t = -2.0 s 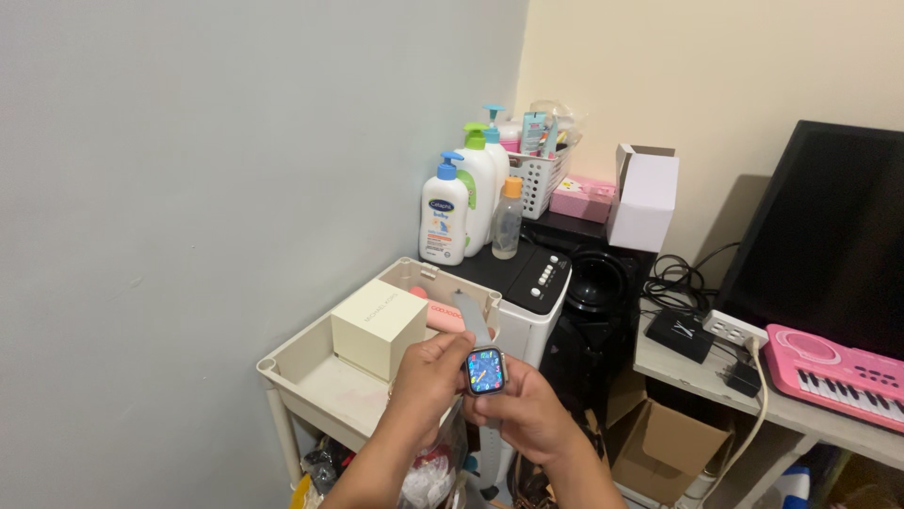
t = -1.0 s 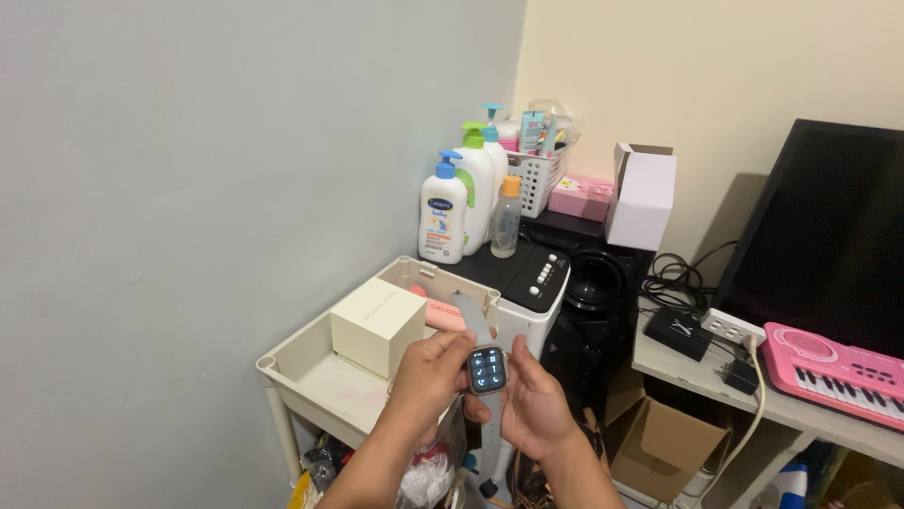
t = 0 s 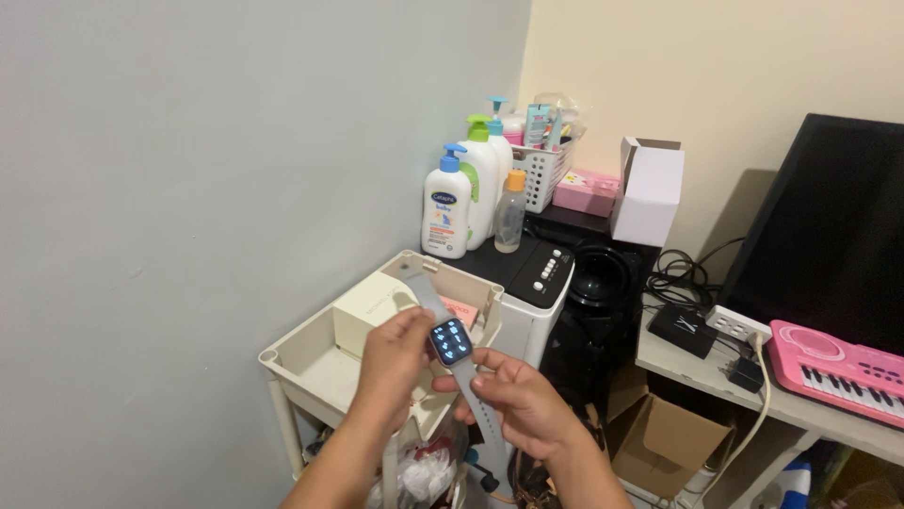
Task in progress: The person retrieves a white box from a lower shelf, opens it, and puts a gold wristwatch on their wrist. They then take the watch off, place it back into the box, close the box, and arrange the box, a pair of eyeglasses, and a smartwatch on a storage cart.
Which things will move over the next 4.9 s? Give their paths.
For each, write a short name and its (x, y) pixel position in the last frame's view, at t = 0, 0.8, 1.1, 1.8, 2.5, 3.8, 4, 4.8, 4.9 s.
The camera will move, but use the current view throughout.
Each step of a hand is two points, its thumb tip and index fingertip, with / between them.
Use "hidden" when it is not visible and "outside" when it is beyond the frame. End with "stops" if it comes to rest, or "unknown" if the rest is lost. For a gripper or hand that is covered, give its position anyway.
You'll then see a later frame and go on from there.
smartwatch with gray strap: (451, 341) (450, 345) (446, 340) (397, 333) (358, 364) (351, 371) (351, 371) (351, 367) (354, 362)
left hand: (430, 310)/(446, 314) (436, 310)/(454, 315) (431, 308)/(446, 310) (378, 312)/(379, 310) (325, 331)/(322, 302) (312, 333)/(316, 325) (307, 341)/(315, 328) (328, 327)/(322, 315) (345, 319)/(330, 302)
right hand: (475, 373)/(454, 361) (475, 330)/(435, 344) (477, 325)/(436, 343) (432, 375)/(427, 339) (412, 407)/(399, 396) (411, 398)/(403, 400) (413, 400)/(404, 399) (448, 350)/(439, 347) (477, 319)/(481, 297)

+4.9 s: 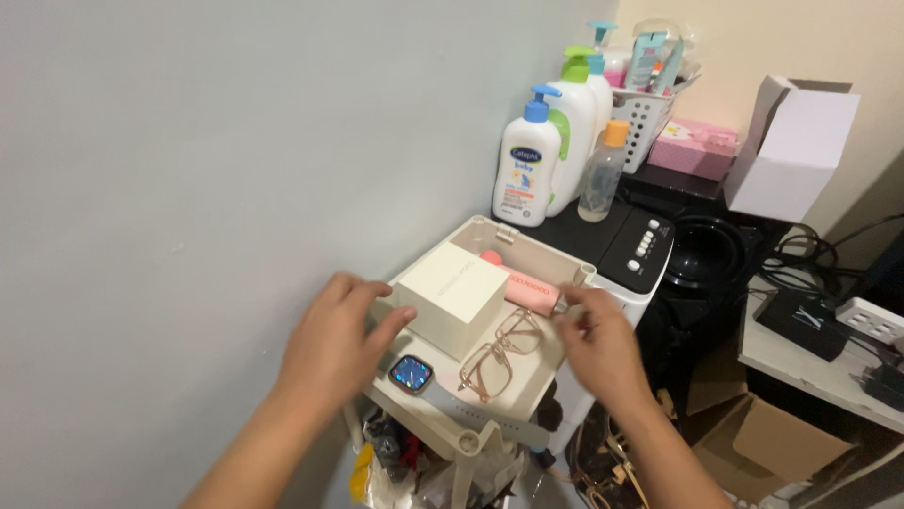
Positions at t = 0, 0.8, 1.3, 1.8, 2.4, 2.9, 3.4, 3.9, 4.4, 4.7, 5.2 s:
white cardboard box with flap lid: (785, 158) (785, 158) (785, 158) (785, 158) (785, 158) (747, 156) (765, 160) (768, 156) (775, 152) (734, 121) (709, 96)
left hand: (401, 319)/(381, 294) (437, 353)/(379, 295) (427, 361)/(380, 299) (528, 302)/(543, 239) (749, 183)/(755, 137) (707, 167)/(706, 120) (762, 152)/(749, 142) (756, 183)/(756, 180) (751, 200)/(754, 163) (673, 191)/(694, 138) (667, 207)/(681, 160)
right hand: (559, 316)/(563, 287) (579, 286)/(593, 259) (577, 294)/(591, 267) (697, 262)/(709, 235) (747, 180)/(788, 112) (756, 155)/(772, 129) (715, 208)/(785, 164) (722, 211)/(787, 164) (740, 218)/(793, 174) (713, 170)/(764, 126) (684, 157)/(696, 154)

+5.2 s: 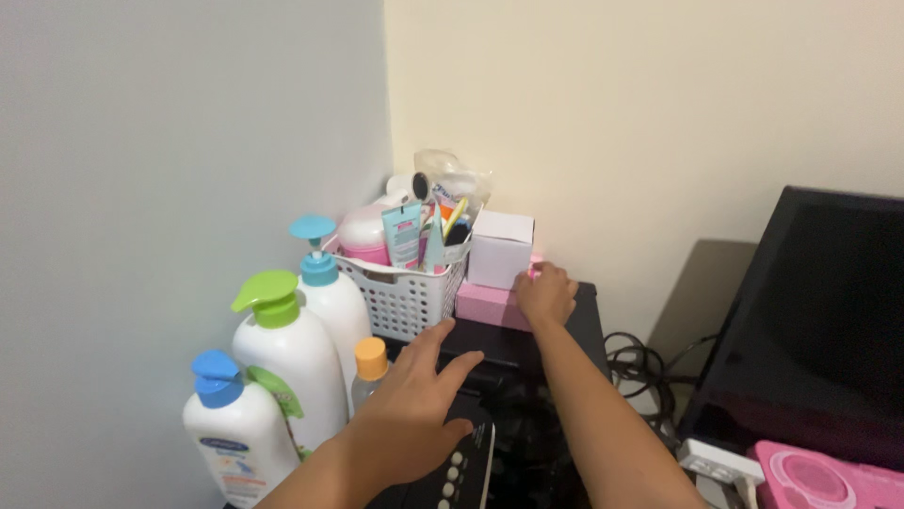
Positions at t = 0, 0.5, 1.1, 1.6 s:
left hand: (463, 433)/(475, 356) (284, 304)/(423, 293) unknown
right hand: (522, 277)/(536, 269) (616, 318)/(558, 304) outside outside

